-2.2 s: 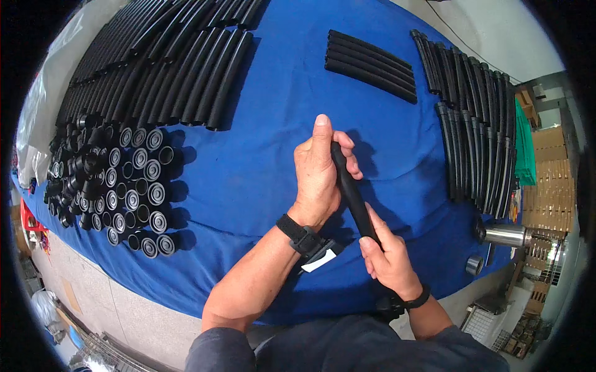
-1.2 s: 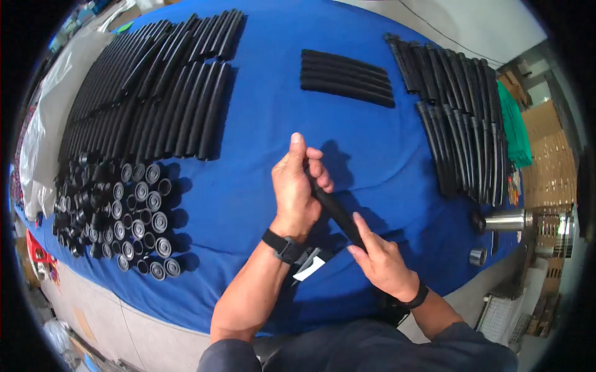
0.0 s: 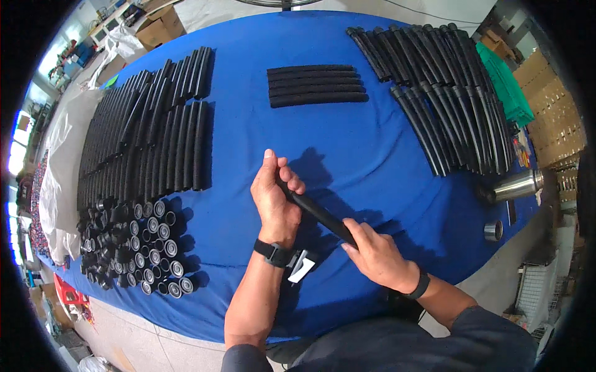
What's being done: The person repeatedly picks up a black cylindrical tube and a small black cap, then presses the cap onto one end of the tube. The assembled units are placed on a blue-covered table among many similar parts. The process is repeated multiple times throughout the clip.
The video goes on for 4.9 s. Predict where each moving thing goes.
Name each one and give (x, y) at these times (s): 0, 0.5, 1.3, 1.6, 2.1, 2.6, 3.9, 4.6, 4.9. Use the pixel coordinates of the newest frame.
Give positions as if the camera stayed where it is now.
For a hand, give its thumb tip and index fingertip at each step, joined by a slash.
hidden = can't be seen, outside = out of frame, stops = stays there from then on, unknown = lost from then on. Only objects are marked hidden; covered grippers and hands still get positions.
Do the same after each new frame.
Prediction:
black tube with end cap: (321, 215) (325, 220) (333, 211) (325, 210) (328, 211) (329, 216) (340, 220) stops
left hand: (264, 151)/(280, 163) (268, 148)/(287, 157) (277, 143)/(293, 150) (276, 146)/(291, 153) (279, 146)/(291, 154) (284, 150)/(299, 160) (307, 163)/(308, 180) (305, 164)/(307, 179) (302, 162)/(303, 178)
right hand: (346, 248)/(347, 220) (351, 251)/(343, 233) (357, 239)/(354, 230) (357, 242)/(357, 224) (354, 240)/(356, 216) (359, 246)/(359, 220) (369, 256)/(363, 255) (361, 256)/(368, 249) (367, 251)/(367, 238)

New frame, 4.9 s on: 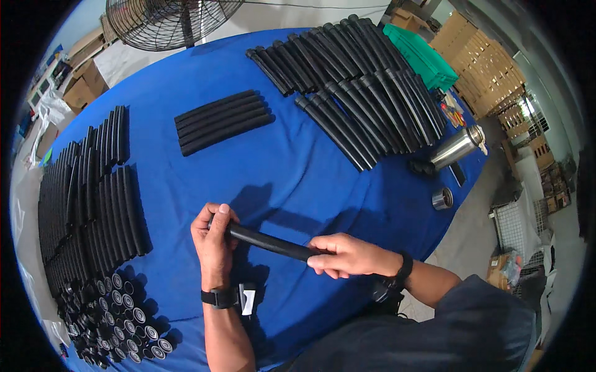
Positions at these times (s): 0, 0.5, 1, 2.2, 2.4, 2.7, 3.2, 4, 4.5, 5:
black tube with end cap: (275, 245) (275, 244) (271, 244) (408, 106) (404, 105) (405, 105) (404, 105) hidden hidden hidden
black cylindrical tube: (228, 134) (228, 134) (228, 134) (228, 134) (228, 134) (228, 134) (228, 134) (228, 134) (233, 159) (274, 209)
left hand: (221, 204)/(228, 218) (223, 204)/(229, 216) (226, 202)/(233, 212) (231, 211)/(243, 193) (231, 213)/(242, 195) (233, 213)/(244, 195) (235, 213)/(245, 196) (239, 210)/(250, 199) (239, 202)/(254, 209) (239, 203)/(248, 215)
right hand: (310, 267)/(310, 254) (300, 262)/(301, 242) (309, 270)/(307, 256) (405, 121)/(413, 116) (400, 119)/(408, 115) (400, 119)/(408, 112) (398, 132)/(409, 111) (287, 150)/(279, 119) (248, 161)/(240, 132) (287, 219)/(288, 200)

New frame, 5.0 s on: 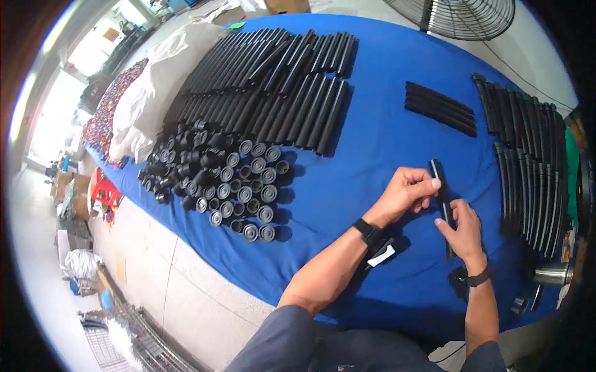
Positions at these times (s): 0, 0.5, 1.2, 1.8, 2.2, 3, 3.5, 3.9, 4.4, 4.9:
black cylindrical tube: (444, 206) (442, 204) (441, 204) (446, 205) (445, 206) (453, 235) (452, 235) (469, 229) (458, 229) (456, 233)
small black cap: (265, 214) (264, 213) (263, 212) (348, 213) (420, 173) (415, 236) (414, 237) (420, 241) stops
left hand: (438, 181)/(433, 195) (315, 204)/(309, 204) (276, 209)/(257, 216) (351, 207)/(334, 184) (408, 160)/(425, 161) (440, 240)/(458, 220) (441, 236)/(458, 218) (442, 237)/(464, 214) (443, 237)/(460, 220) (444, 240)/(463, 225)
right hand: (441, 221)/(452, 208) (440, 218)/(450, 208) (440, 218)/(450, 208) (444, 217)/(453, 208) (441, 221)/(452, 210) (449, 253)/(460, 231) (448, 250)/(457, 227) (486, 230)/(477, 225) (456, 239)/(471, 219) (457, 251)/(470, 220)

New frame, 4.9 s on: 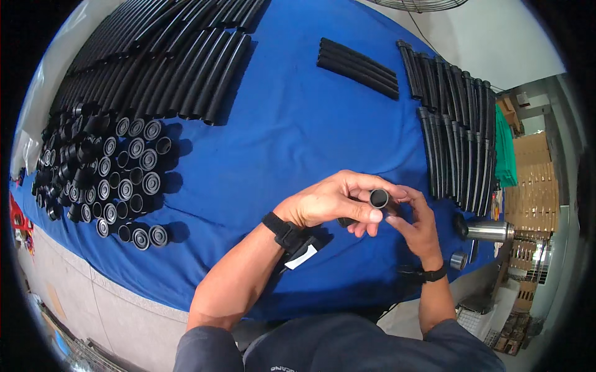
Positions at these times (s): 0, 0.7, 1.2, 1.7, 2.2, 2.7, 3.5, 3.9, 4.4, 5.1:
black cylindrical tube: (388, 204) (388, 204) (390, 213) (389, 199) (386, 194) (387, 194) (383, 207) (348, 207) (337, 202) (345, 200)
small black cap: (346, 220) (347, 220) (346, 228) (350, 216) (355, 172) (360, 173) (325, 153) (319, 149) (313, 151) (318, 153)
left hand: (382, 217)/(399, 196) (381, 220)/(399, 198) (378, 232)/(401, 207) (380, 204)/(396, 184) (346, 142)/(360, 152) (351, 145)/(372, 152) (312, 120)/(331, 139) (290, 116)/(331, 137) (292, 119)/(318, 142) (281, 114)/(326, 126)
right hand: (388, 221)/(398, 187) (387, 224)/(394, 188) (388, 225)/(397, 186) (387, 217)/(392, 196) (389, 209)/(387, 200) (383, 213)/(384, 201) (391, 230)/(380, 215) (366, 239)/(347, 218) (349, 237)/(346, 205) (351, 235)/(357, 201)

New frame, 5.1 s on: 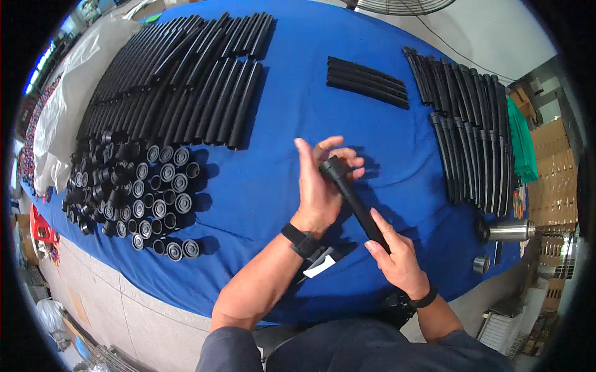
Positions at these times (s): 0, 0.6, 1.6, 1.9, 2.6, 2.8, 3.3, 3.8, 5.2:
black cylindrical tube: (360, 210) (349, 198) (352, 204) (363, 210) (377, 211) (380, 213) (384, 207) stops
small black cap: (332, 168) (323, 151) (322, 164) (337, 165) (353, 167) (354, 164) (360, 159) stops
left hand: (295, 136)/(338, 143) (305, 124)/(333, 143) (295, 126)/(325, 144) (334, 132)/(349, 154) (373, 168)/(374, 165) (373, 164)/(373, 161) (373, 158)/(376, 157) (369, 156)/(374, 151) (373, 157)/(376, 158)
right hand: (369, 243)/(372, 211) (363, 239)/(371, 202) (363, 241)/(378, 209) (375, 250)/(368, 241) (392, 247)/(388, 239) (394, 245)/(390, 234) (394, 242)/(394, 230) (394, 237)/(393, 227) (395, 244)/(396, 229)

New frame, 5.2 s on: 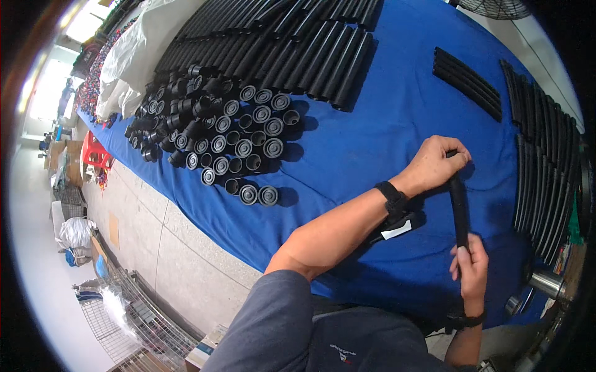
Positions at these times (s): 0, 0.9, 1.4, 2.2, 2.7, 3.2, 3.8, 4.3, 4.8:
left hand: (466, 158)/(466, 160) (464, 155)/(466, 158) (464, 155)/(466, 160) (469, 153)/(462, 161) (473, 154)/(462, 164) (472, 151)/(462, 161) (472, 148)/(463, 159) (469, 150)/(460, 160) (459, 149)/(452, 160)
right hand: (458, 252)/(463, 237) (463, 251)/(462, 244) (462, 249)/(464, 240) (471, 244)/(474, 238) (470, 252)/(470, 244) (468, 248)/(474, 235) (469, 249)/(469, 245) (467, 248)/(471, 240) (463, 252)/(458, 244)

